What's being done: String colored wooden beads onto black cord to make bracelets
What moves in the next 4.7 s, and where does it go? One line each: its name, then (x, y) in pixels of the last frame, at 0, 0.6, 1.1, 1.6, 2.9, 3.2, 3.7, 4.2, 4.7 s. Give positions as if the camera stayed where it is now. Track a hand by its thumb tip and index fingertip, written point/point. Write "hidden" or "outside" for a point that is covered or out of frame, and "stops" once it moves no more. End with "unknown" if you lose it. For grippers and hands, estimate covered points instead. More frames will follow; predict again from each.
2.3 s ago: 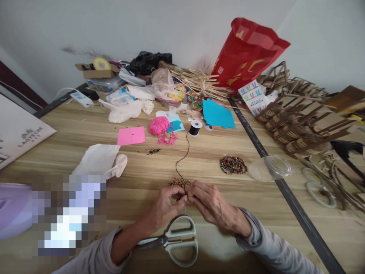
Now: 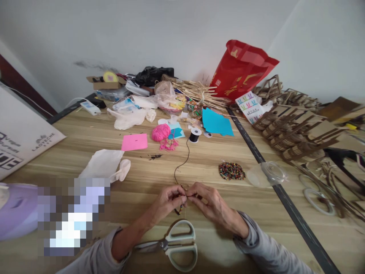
white-handled scissors: (172, 244) (172, 244) (170, 249) (194, 212) (186, 193) (186, 191) (175, 178) (176, 173) (179, 167)
colored wooden bead bracelet: (180, 204) (174, 197) (167, 186) (162, 179) (170, 188) (169, 186) (160, 177) (159, 177) (156, 173)
black cord: (177, 168) (174, 168) (174, 168) (172, 167) (176, 162) (175, 163) (177, 159) (179, 155) (180, 159)
left hand: (189, 199)/(186, 202) (180, 187)/(180, 187) (171, 176)/(171, 175) (164, 171)/(163, 169) (175, 179)/(176, 178) (175, 177)/(175, 178) (165, 168)/(164, 170) (165, 167)/(162, 169) (160, 164)/(157, 165)
right hand: (190, 199)/(187, 199) (190, 213)/(185, 207) (180, 252)/(168, 237) (198, 230)/(181, 201) (187, 201)/(183, 184) (187, 198)/(181, 183) (176, 181)/(168, 172) (175, 178)/(171, 176) (182, 172)/(177, 163)

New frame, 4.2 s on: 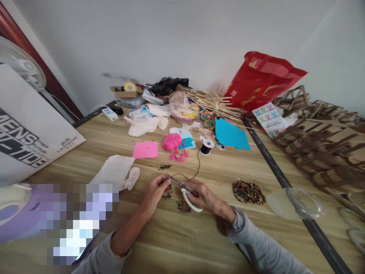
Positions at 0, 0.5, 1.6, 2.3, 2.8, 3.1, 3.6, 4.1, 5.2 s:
white-handled scissors: (187, 192) (191, 186) (227, 219) stops
colored wooden bead bracelet: (167, 190) (165, 187) (191, 212) (204, 210) (257, 190) (261, 186) (249, 189) hidden hidden
left hand: (174, 181)/(172, 182) (170, 177)/(167, 178) (196, 206)/(195, 201) (200, 211)/(196, 212) (198, 210)/(193, 217) (192, 202)/(188, 210) (184, 190)/(181, 197) (183, 189)/(181, 195) (185, 191)/(186, 193)
right hand: (185, 195)/(180, 192) (193, 189)/(188, 178) (196, 218)/(195, 215) (211, 202)/(207, 201) (252, 186)/(251, 183) (263, 180)/(264, 179) (250, 184)/(249, 187) (199, 204)/(201, 209) (198, 181)/(197, 182)

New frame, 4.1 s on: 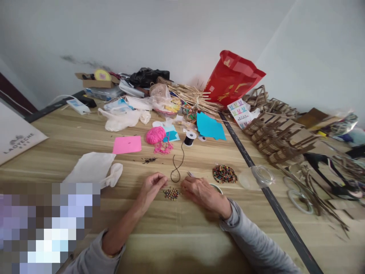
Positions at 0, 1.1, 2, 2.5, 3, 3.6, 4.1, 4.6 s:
white-handled scissors: (204, 185) (204, 185) (204, 185) (204, 185) (204, 188) (192, 232) (188, 240) (188, 240)
black cord: (177, 168) (178, 168) (187, 169) (181, 173) (179, 172) (181, 171) (181, 172) (184, 171)
left hand: (169, 178)/(167, 184) (171, 180)/(172, 182) (175, 185)/(176, 182) (174, 184)/(173, 187) (172, 190)/(171, 193) (170, 185)/(169, 185) (169, 186)/(167, 193) (169, 180)/(159, 192)
right hand: (185, 190)/(186, 193) (183, 170)/(182, 171) (195, 168)/(195, 169) (181, 190)/(178, 189) (207, 193)/(203, 184) (200, 234)/(186, 225) (182, 178)/(175, 171) (180, 177)/(180, 180)

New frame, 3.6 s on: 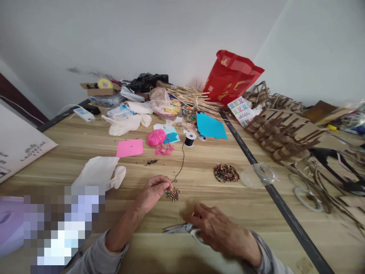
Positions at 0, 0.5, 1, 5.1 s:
white-handled scissors: (192, 230) (185, 236) stops
left hand: (169, 185)/(169, 185) (168, 186)/(167, 193) (169, 181)/(160, 192) unknown
right hand: (201, 233)/(188, 224) (183, 179)/(175, 172) (181, 178)/(181, 181) (191, 141)/(192, 133)

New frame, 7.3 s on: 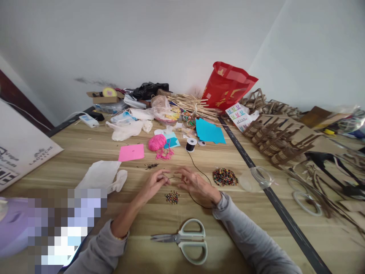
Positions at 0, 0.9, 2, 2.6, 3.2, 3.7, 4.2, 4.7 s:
black cord: (193, 196) (199, 169) (201, 173) stops
left hand: (170, 178)/(171, 173) (170, 178)/(167, 182) (172, 182)/(171, 185) (172, 183)/(171, 186) (172, 184)/(172, 187) (171, 189)/(173, 191) (163, 195)/(168, 197) (171, 188)/(172, 188)
right hand: (179, 186)/(174, 175) (182, 173)/(181, 175) (174, 184)/(170, 183) (175, 184)/(171, 183) (176, 185)/(171, 185) (178, 187)/(175, 190) (179, 185)/(180, 189) (179, 185)/(179, 188)

